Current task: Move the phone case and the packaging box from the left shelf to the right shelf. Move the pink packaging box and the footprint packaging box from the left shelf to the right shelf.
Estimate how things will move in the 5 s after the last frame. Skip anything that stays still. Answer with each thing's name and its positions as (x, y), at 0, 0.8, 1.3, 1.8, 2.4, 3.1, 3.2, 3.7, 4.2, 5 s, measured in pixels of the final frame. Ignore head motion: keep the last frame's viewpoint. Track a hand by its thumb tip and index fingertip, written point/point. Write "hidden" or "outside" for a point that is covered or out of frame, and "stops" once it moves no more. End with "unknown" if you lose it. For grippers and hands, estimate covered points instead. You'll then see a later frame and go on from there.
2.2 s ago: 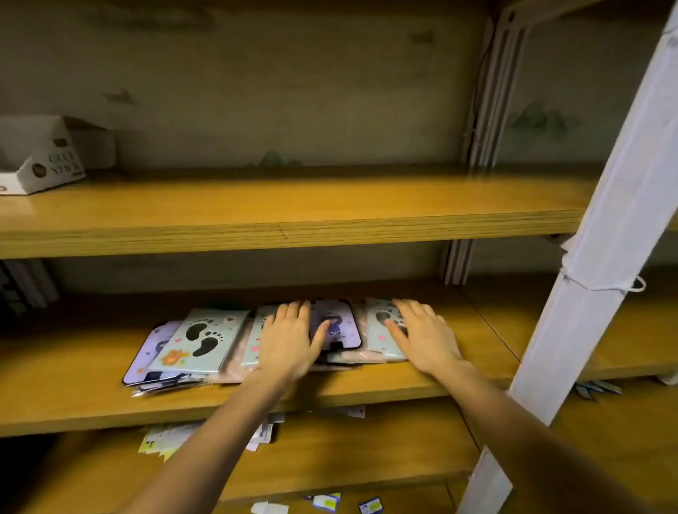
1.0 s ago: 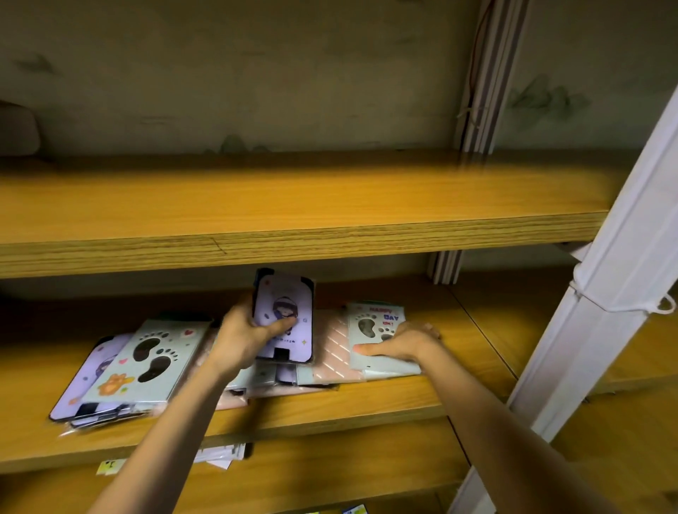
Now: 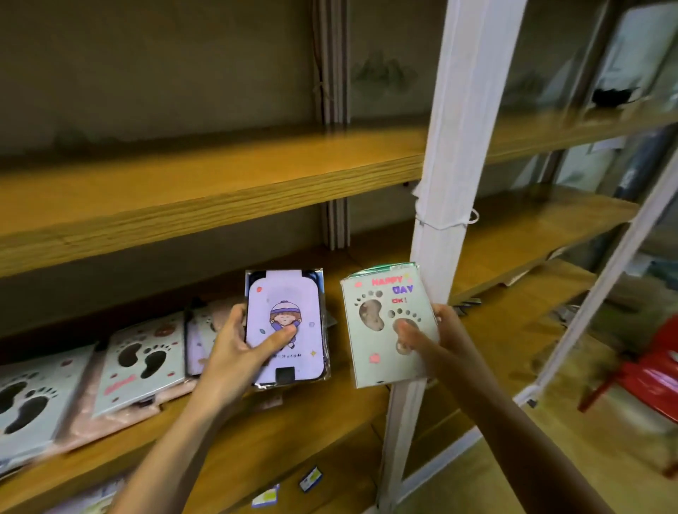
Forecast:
purple cartoon phone case: (286, 326) (543, 341) (582, 257) (575, 226) (551, 215) (534, 222) stops
Happy Day footprint package: (390, 324) (671, 340) outside (649, 217) (604, 200) (575, 208) stops
left hand: (291, 328)/(274, 305) (573, 345)/(544, 317) (608, 252)/(579, 238) (599, 219)/(574, 212) (569, 207)/(551, 204) (546, 210)/(525, 207) (549, 209)/(528, 207) (569, 236)/(544, 251) (586, 344)/(571, 361) (387, 423)/(344, 447)
right hand: (396, 323)/(404, 310) outside outside (658, 213)/(653, 211) (611, 198)/(606, 193) (583, 203)/(583, 198) (582, 203)/(580, 193) (582, 213)/(559, 205) (600, 283)/(567, 269) (389, 356)/(356, 336)

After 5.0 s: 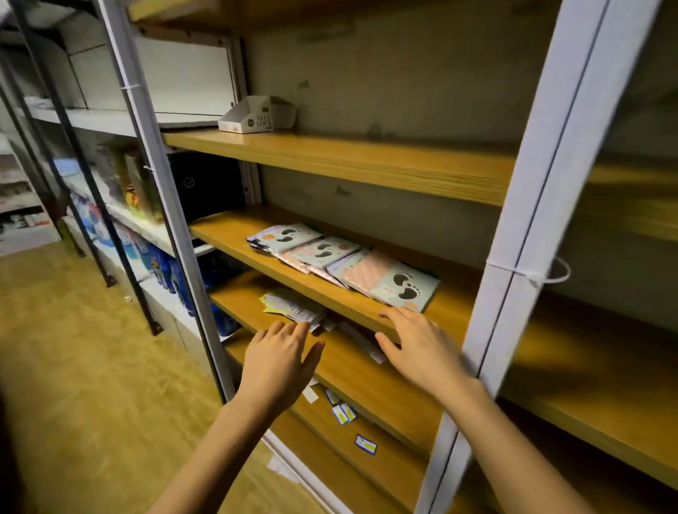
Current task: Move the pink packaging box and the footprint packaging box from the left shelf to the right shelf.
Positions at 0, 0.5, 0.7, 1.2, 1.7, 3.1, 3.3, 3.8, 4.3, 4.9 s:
pink quilted package: (367, 271) (367, 271) (367, 271) (367, 271) (377, 272) (359, 297) (367, 329) (575, 496) outside outside
footprint package with white bear: (405, 286) (405, 286) (405, 286) (411, 292) (430, 307) (454, 410) (522, 483) outside outside outside
left hand: (326, 343)/(309, 337) (337, 273)/(333, 264) (343, 264)/(342, 257) (347, 256)/(347, 252) (384, 290)/(365, 248) (341, 285)/(355, 278) (340, 317)/(367, 309) (541, 478)/(546, 440) outside outside
right hand: (374, 327)/(375, 301) (388, 281)/(412, 274) (391, 278)/(435, 287) (370, 276)/(434, 297) (416, 287)/(443, 289) (418, 369)/(443, 377) (485, 442)/(522, 453) outside outside outside

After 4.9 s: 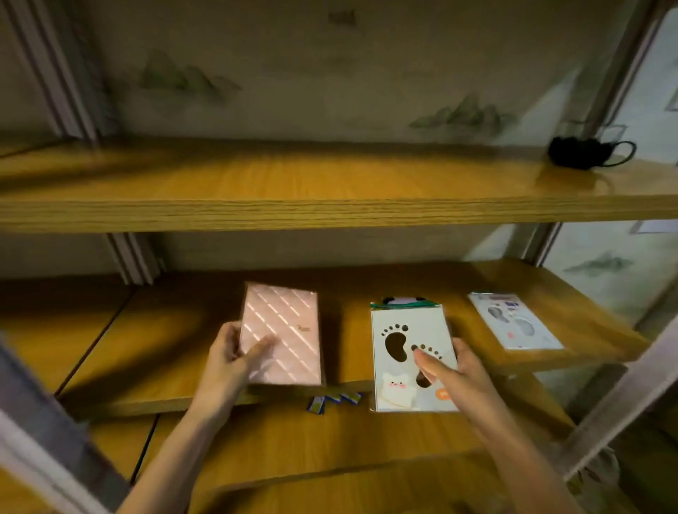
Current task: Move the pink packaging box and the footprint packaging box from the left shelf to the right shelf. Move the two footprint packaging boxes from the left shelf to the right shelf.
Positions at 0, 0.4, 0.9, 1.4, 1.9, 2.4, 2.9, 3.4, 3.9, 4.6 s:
footprint package with white bear: (412, 355) (415, 343) (479, 327) (517, 316) stops
left hand: (275, 335)/(260, 321) (283, 332)/(253, 321) (354, 322)/(333, 291) (449, 312)/(426, 290) (426, 329)/(397, 310) (249, 503)/(192, 501) outside outside outside outside
right hand: (410, 351)/(424, 334) (415, 337)/(423, 321) (479, 322)/(486, 311) (520, 307)/(530, 305) (495, 306)/(481, 283) (340, 402)/(306, 364) outside outside outside outside

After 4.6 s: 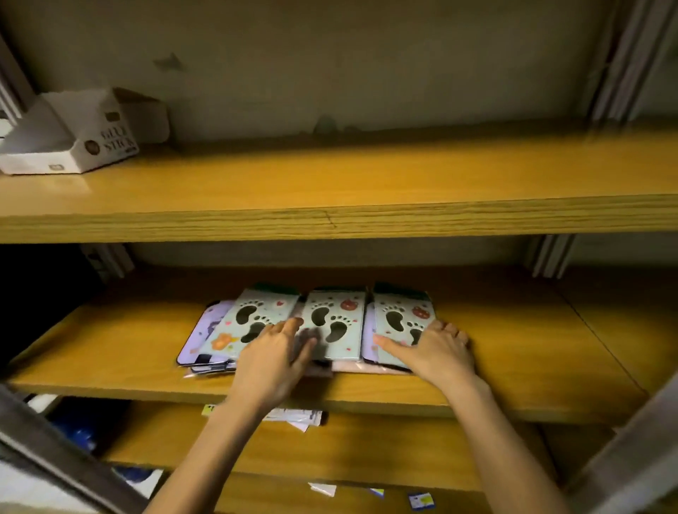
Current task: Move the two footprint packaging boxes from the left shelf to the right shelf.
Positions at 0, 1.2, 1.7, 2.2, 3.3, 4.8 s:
footprint package with red bear: (332, 323) (333, 314) (397, 351) outside outside outside
footprint package with red bear: (403, 323) (451, 335) (555, 420) outside outside outside
left hand: (317, 333)/(305, 312) (334, 307)/(318, 297) (381, 342)/(373, 326) outside/(649, 469) outside outside
right hand: (374, 336)/(435, 319) (451, 330)/(472, 323) (573, 418)/(582, 406) outside outside outside

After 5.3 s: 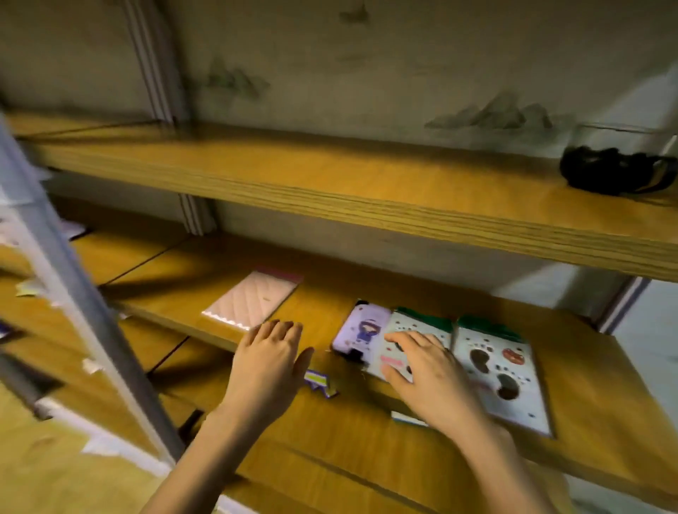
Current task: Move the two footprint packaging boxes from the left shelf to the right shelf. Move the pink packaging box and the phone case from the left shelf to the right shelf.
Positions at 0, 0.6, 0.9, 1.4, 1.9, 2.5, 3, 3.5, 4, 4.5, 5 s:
pink quilted package: (30, 227) (30, 227) (30, 227) (30, 227) (30, 227) (30, 227) (30, 227) (33, 223) (18, 215) outside outside
purple cartoon phone case: (52, 233) (52, 233) (52, 233) (52, 233) (52, 233) (56, 231) (59, 233) (55, 241) (48, 246) outside outside
left hand: (316, 349)/(301, 334) (13, 362)/(2, 344) outside outside outside outside outside/(15, 215) (32, 234)/(40, 205) (17, 210)/(26, 202) outside outside
right hand: (377, 353)/(379, 322) (88, 339)/(95, 309) outside outside (5, 234)/(33, 225) (20, 232)/(75, 222) (33, 224)/(61, 226) (23, 231)/(55, 229) (10, 232)/(42, 232) outside outside

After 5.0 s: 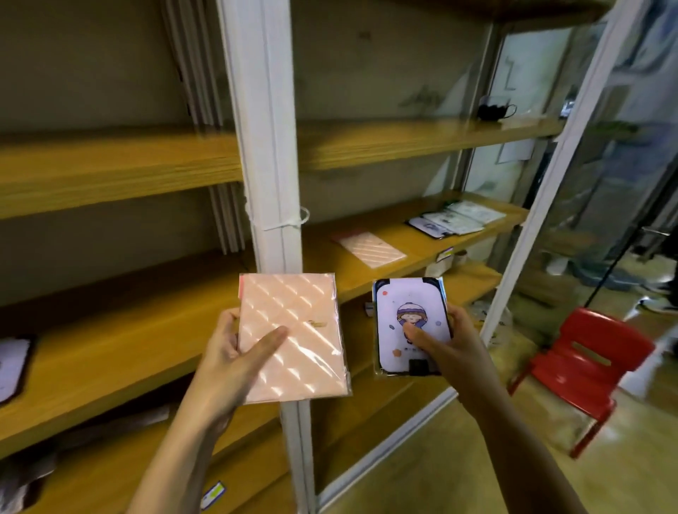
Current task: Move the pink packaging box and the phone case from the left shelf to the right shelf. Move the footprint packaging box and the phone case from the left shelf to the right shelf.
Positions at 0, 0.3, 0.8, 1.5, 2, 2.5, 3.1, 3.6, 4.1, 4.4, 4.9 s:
pink quilted package: (292, 336) (359, 301) (369, 257) (362, 252) (354, 254) (354, 254) (354, 254) (354, 254) (354, 254) hidden hidden
purple cartoon phone case: (412, 325) (453, 300) (441, 261) (428, 239) (449, 222) (408, 235) (405, 233) (405, 233) hidden hidden hidden
left hand: (282, 330)/(263, 304) (357, 290)/(332, 272) (377, 245)/(353, 238) (369, 237)/(344, 228) (426, 210)/(403, 218) (427, 215)/(407, 216) (431, 243)/(413, 252) (388, 298)/(359, 311) (250, 418)/(202, 442) (77, 473)/(9, 501) outside
right hand: (406, 325)/(422, 304) (455, 296)/(465, 279) (442, 252)/(447, 240) (436, 227)/(439, 218) (465, 210)/(464, 201) (434, 213)/(429, 214) (445, 225)/(424, 219) (410, 265)/(382, 256) (288, 354)/(248, 344) (140, 387)/(103, 371) outside

